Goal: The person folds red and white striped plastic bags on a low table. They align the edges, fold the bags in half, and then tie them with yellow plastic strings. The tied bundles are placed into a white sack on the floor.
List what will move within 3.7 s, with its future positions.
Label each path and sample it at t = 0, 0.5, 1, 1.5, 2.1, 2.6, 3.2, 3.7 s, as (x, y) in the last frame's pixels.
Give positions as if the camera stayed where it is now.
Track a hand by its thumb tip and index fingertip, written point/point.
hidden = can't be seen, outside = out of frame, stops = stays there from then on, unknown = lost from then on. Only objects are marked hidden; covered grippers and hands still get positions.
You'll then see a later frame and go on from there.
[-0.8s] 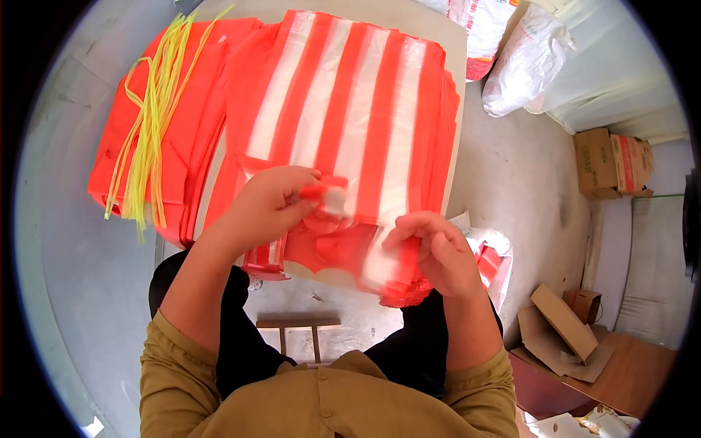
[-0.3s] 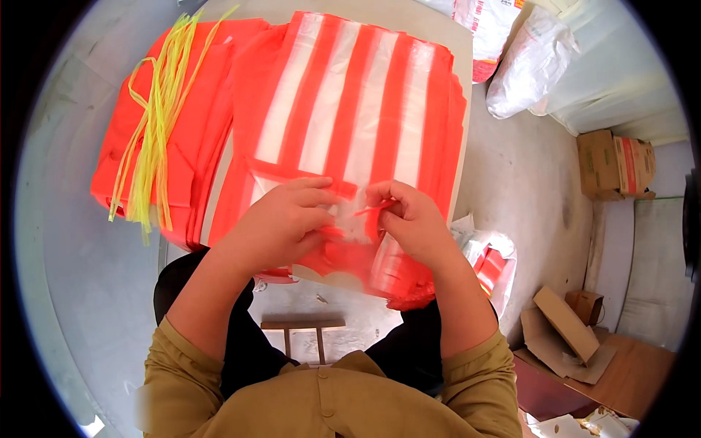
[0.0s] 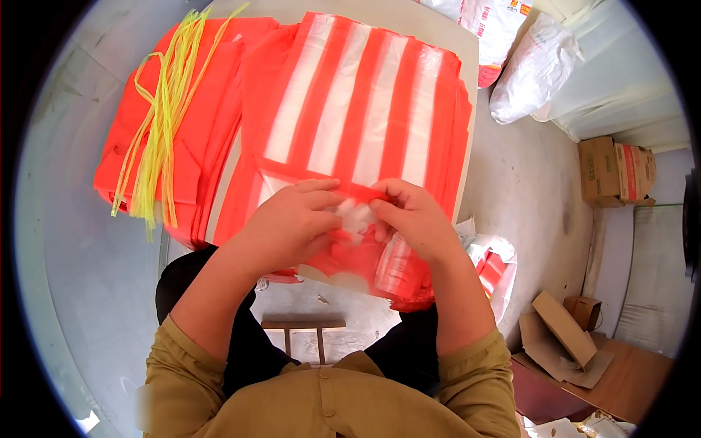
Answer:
left hand: (323, 235)/(339, 224) (324, 233)/(339, 222) (324, 229)/(342, 218) (334, 207)/(339, 195) (326, 206)/(338, 187) (315, 198)/(333, 176) (283, 214)/(284, 201) (282, 186)/(274, 185)
right hand: (372, 203)/(363, 200) (365, 193)/(364, 185) (356, 188)/(355, 183) (367, 191)/(370, 185) (360, 219)/(352, 199) (372, 206)/(360, 185) (388, 220)/(381, 215) (388, 183)/(391, 157)

